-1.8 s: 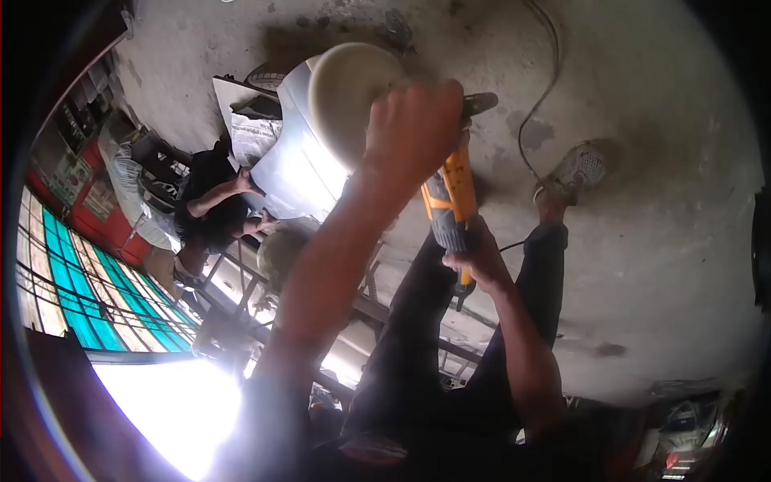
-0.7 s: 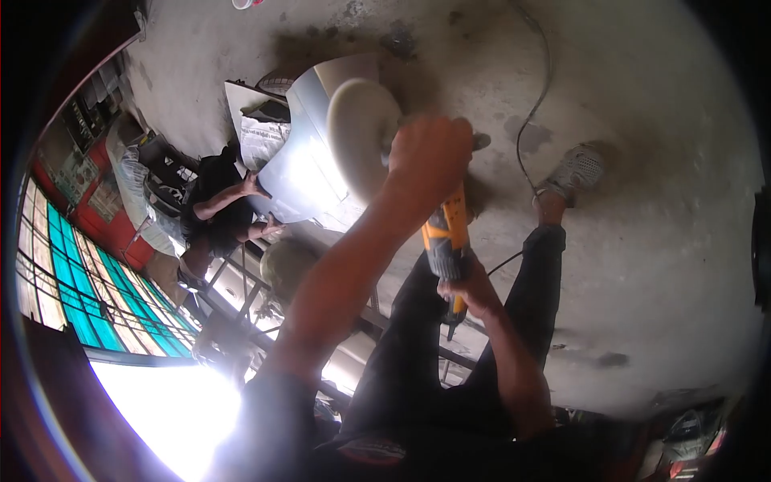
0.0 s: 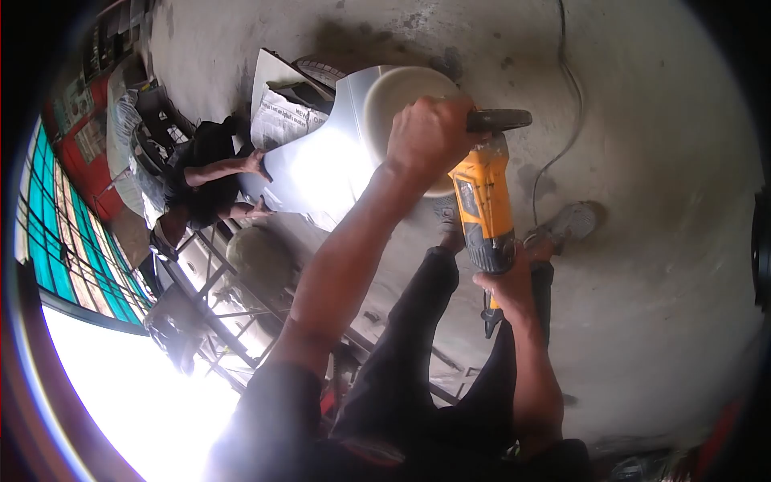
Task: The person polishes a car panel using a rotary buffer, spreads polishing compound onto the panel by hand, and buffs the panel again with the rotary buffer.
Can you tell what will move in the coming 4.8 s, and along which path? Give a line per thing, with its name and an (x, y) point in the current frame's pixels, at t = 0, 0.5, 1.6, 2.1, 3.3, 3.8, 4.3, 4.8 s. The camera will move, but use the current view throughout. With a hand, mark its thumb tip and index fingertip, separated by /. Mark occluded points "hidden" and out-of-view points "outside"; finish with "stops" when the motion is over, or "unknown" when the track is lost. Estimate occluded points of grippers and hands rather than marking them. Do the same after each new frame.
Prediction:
orange rotary buffer with wool pad: (475, 166) (456, 191) (442, 190) (397, 307) (306, 345) (319, 349) (338, 353) (334, 352)
left hand: (481, 134)/(463, 121) (453, 163)/(432, 147) (438, 152)/(414, 141) (355, 341)/(345, 343) (311, 366)/(309, 362) (320, 369)/(317, 365) (335, 374)/(330, 377) (333, 374)/(329, 367)
right hand: (478, 275)/(496, 245) (477, 298)/(494, 266) (454, 293)/(476, 258) (493, 365)/(496, 307) (385, 293)/(384, 238) (382, 247)/(390, 210) (401, 239)/(409, 206) (399, 258)/(397, 225)

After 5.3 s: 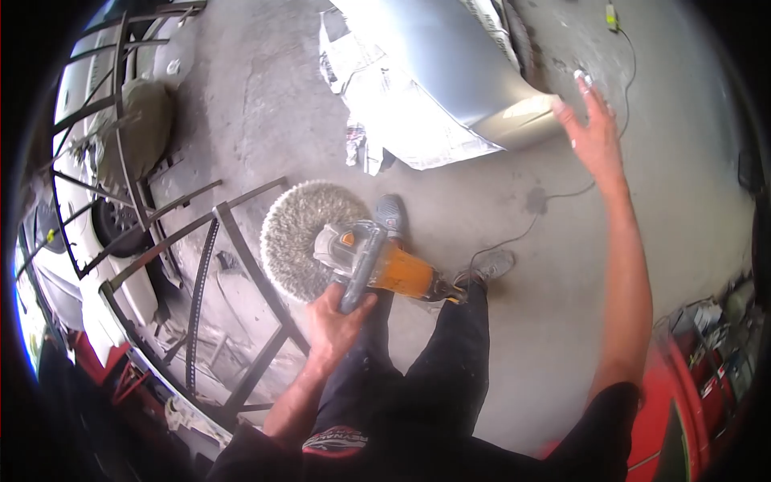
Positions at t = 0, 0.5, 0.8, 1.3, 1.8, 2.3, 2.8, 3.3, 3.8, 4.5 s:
orange rotary buffer with wool pad: (378, 260) (364, 250) (376, 254) (380, 255) (402, 262) (467, 276) (504, 300) (498, 298) (484, 291) (479, 284)
left hand: (369, 298)/(352, 300) (362, 285)/(350, 280) (368, 283)/(356, 285) (376, 285)/(363, 283) (391, 291)/(376, 294) (476, 314)/(459, 314) (528, 331)/(529, 327) (524, 326)/(530, 321) (516, 311)/(528, 300) (514, 298)/(521, 294)
right hand: (555, 105)/(580, 76) (541, 143)/(546, 131) (365, 209)/(370, 189) (549, 155)/(548, 171) (529, 235)/(516, 238) (463, 321)/(463, 296) (434, 351)/(458, 313) (423, 328)/(438, 301) (418, 306)/(430, 286) (420, 293)/(429, 270)

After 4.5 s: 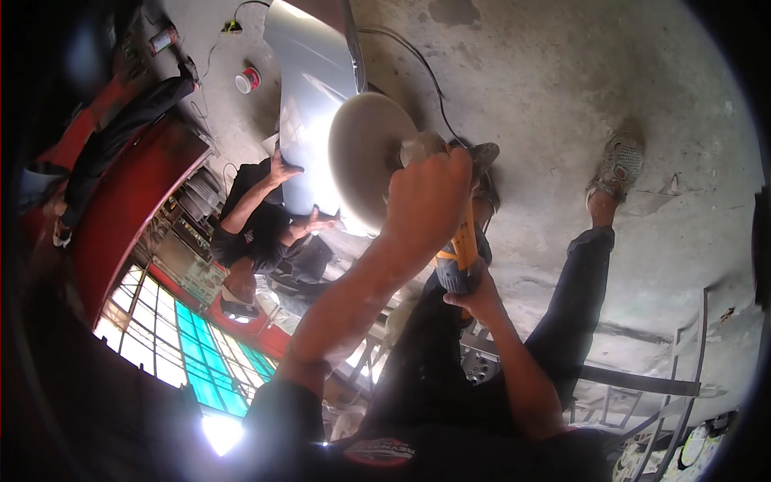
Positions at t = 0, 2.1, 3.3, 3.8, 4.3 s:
orange rotary buffer with wool pad: (458, 227) (437, 62) (437, 83) (444, 134) (445, 179)
left hand: (468, 184)/(450, 176) (454, 8)/(434, 3) (459, 29)/(434, 19) (466, 81)/(449, 71) (465, 121)/(448, 109)
right hand: (443, 298)/(464, 255) (458, 180)/(463, 141) (457, 202)/(469, 164) (453, 246)/(463, 214) (444, 273)/(455, 237)

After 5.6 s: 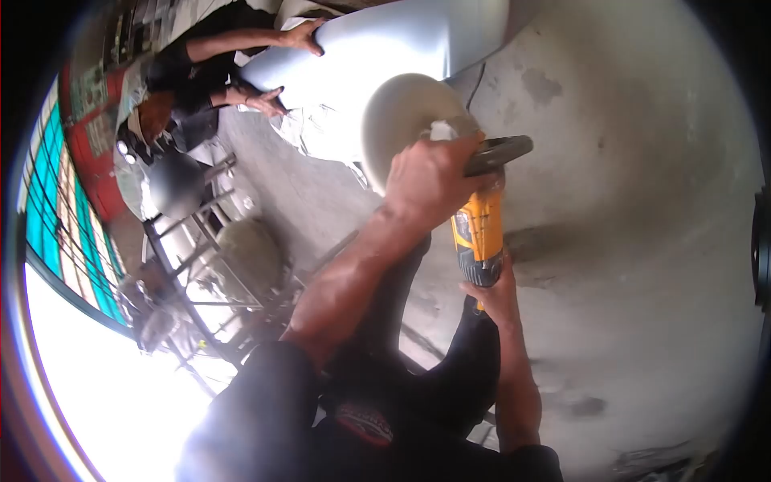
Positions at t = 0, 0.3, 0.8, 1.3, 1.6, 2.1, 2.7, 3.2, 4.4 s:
orange rotary buffer with wool pad: (472, 198) (431, 175) (425, 144) (464, 134) (472, 133) (491, 141) (467, 133) (487, 145) (450, 130)
left hand: (487, 177)/(476, 151) (411, 153)/(394, 140) (396, 121)/(381, 121) (439, 110)/(418, 113) (447, 113)/(427, 115) (469, 121)/(450, 123) (437, 115)/(418, 119) (461, 127)/(442, 128) (421, 117)/(401, 118)
right hand: (464, 284)/(490, 248) (481, 271)/(492, 224) (489, 225)/(493, 179) (523, 211)/(525, 169) (531, 207)/(530, 165) (547, 207)/(547, 168) (534, 203)/(532, 161) (543, 208)/(543, 168) (521, 203)/(522, 159)

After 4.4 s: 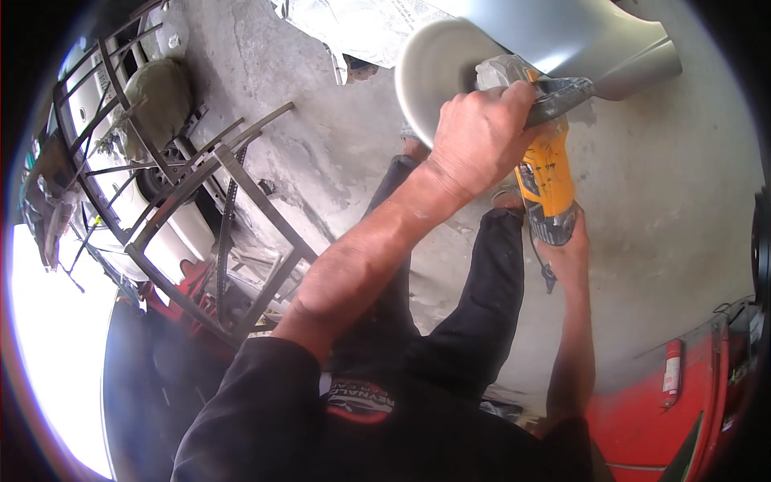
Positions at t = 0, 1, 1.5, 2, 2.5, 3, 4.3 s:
orange rotary buffer with wool pad: (537, 140) (543, 157) (562, 180) (498, 188) (496, 148) (532, 143) (596, 144)
left hand: (542, 129)/(518, 107) (548, 149)/(530, 132) (569, 178)/(560, 159) (491, 206)/(484, 200) (465, 155)/(449, 156) (521, 140)/(513, 134) (623, 146)/(627, 136)
right hand: (540, 237)/(564, 199) (540, 236)/(562, 205) (538, 242)/(563, 223) (481, 251)/(511, 226) (494, 226)/(525, 199) (507, 219)/(540, 197) (533, 193)/(550, 177)

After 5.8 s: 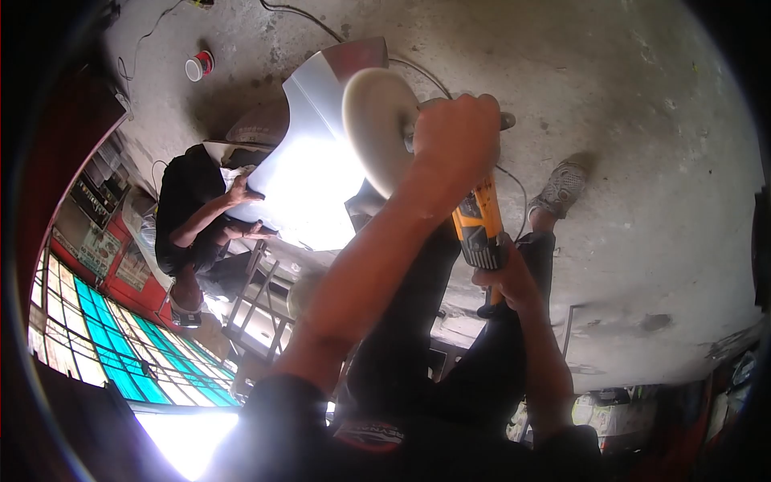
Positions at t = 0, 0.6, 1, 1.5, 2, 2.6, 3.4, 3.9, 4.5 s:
orange rotary buffer with wool pad: (470, 193) (471, 167) (463, 122) (457, 136) (441, 124) (349, 134) (346, 91) (422, 43) (288, 178)
left hand: (488, 139)/(475, 120) (477, 111)/(463, 97) (452, 66)/(443, 58) (431, 79)/(422, 70) (380, 85)/(372, 75) (283, 168)/(268, 163) (286, 132)/(272, 145) (347, 73)/(321, 76) (270, 217)/(270, 225)
right hand: (475, 282)/(480, 241) (483, 264)/(494, 225) (489, 226)/(500, 192) (492, 236)/(504, 200) (517, 230)/(529, 176) (478, 238)/(486, 165) (516, 116)/(483, 46) (595, 124)/(566, 42) (403, 171)/(346, 108)

